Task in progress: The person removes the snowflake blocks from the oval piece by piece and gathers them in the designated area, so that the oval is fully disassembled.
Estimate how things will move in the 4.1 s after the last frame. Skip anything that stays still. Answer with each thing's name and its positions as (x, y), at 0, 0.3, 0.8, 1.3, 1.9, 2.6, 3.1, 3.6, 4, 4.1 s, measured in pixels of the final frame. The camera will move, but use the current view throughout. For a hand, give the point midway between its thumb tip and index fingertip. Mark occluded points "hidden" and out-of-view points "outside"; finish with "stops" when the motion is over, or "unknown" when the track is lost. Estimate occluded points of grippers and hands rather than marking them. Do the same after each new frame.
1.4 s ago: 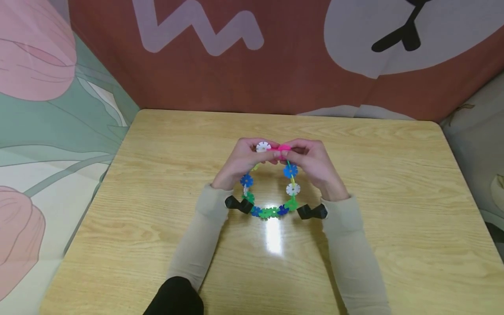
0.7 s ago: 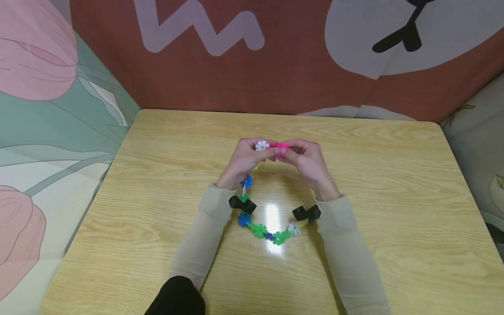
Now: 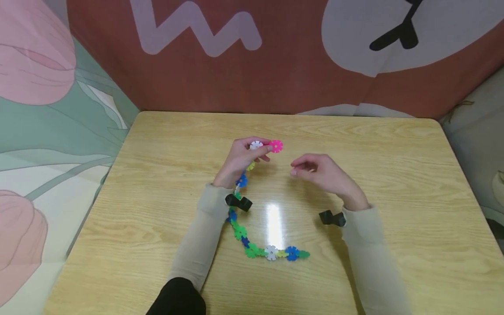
multicolored snowflake block chain: (244, 214) (243, 213) (241, 211) (244, 207) (247, 197) (232, 188) stops
dark green snowflake block: (304, 255) (303, 251) (298, 233) (299, 201) (297, 181) (292, 175) (292, 182) (290, 179) (292, 174) (295, 173)
blue snowflake block: (292, 253) (293, 250) (287, 236) (292, 209) (292, 192) (284, 185) (284, 190) (283, 188) stops
yellow snowflake block: (282, 254) (282, 251) (278, 239) (283, 216) (284, 202) (276, 192) (276, 196) (274, 194) stops
white snowflake block: (271, 253) (271, 251) (267, 242) (274, 224) (279, 210) hidden hidden hidden hidden hidden
left hand: (275, 145) (271, 144) (262, 145) (258, 150) (245, 141) (296, 187) (296, 194) (295, 191) (296, 188) (295, 186)
right hand: (293, 172) (304, 237) (304, 234) (304, 202) (297, 185) (291, 179) (291, 187) (290, 184) (292, 178) (294, 177)

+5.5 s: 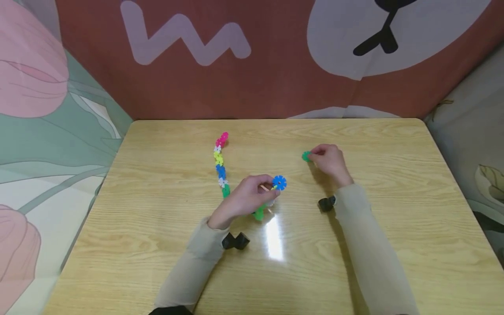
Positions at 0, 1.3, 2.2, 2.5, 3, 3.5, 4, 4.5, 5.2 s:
blue snowflake block: (280, 183) (280, 185) (276, 177) (277, 177) (277, 179) (277, 179) (277, 176) (288, 166) (312, 153)
left hand: (282, 192) (281, 193) (280, 188) (280, 190) (275, 198) (272, 197) (272, 196) (273, 195) (281, 191)
right hand: (312, 155) (308, 153) (275, 183) (277, 185) (279, 185) (279, 183) (279, 180) (287, 170) (311, 155)

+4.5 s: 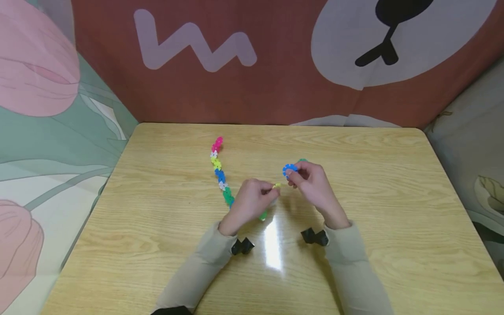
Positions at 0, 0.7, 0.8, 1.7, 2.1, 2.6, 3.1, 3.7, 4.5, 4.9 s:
blue snowflake block: (290, 170) (314, 158) (318, 157) (323, 164) (322, 163) (317, 163) stops
left hand: (275, 198) (283, 194) (282, 194) (283, 196) (282, 198) (283, 199) (282, 196) (283, 203) (280, 215) (279, 217)
right hand: (289, 174) (313, 160) (317, 158) (328, 165) (327, 162) (325, 161) (293, 186) (284, 195) (281, 200) (282, 199)

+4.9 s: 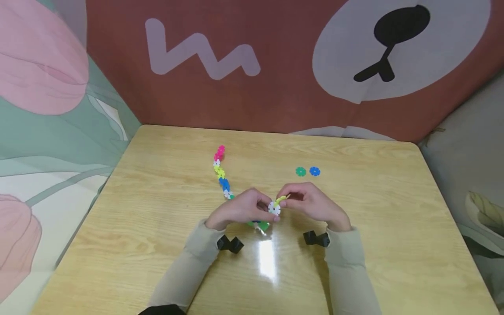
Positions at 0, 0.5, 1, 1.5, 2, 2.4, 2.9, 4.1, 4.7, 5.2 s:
yellow snowflake block: (280, 199) (280, 196) (280, 194) (285, 191) (312, 172) (334, 163) (325, 175) (318, 183) stops
white snowflake block: (274, 208) (275, 207) (276, 206) (278, 205) (279, 204) (280, 205) (282, 205) (282, 201) (281, 185) (281, 186)
left hand: (278, 222) (279, 220) (281, 219) (283, 219) (281, 217) (280, 219) (278, 220) (278, 217) (286, 200) (286, 200)
right hand: (281, 205) (280, 201) (280, 200) (286, 197) (313, 176) (335, 163) (331, 174) (322, 176) (279, 191) (281, 191)

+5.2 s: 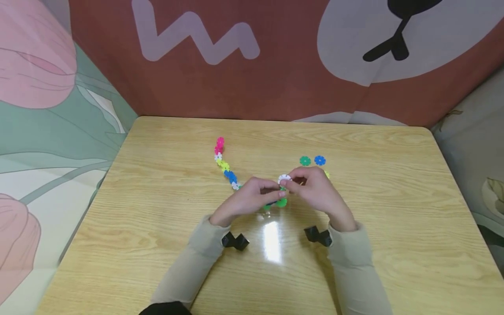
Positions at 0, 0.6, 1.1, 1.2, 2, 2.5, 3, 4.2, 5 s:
white snowflake block: (284, 179) (281, 178) (281, 175) (281, 175) (279, 176) (289, 167) (328, 157) (337, 168) (336, 166)
left hand: (289, 194) (288, 192) (283, 197) (283, 197) (273, 199) (272, 190) (283, 195) (284, 199) (282, 203)
right hand: (284, 185) (282, 181) (281, 179) (281, 179) (279, 180) (288, 169) (331, 155) (345, 167) (284, 194)

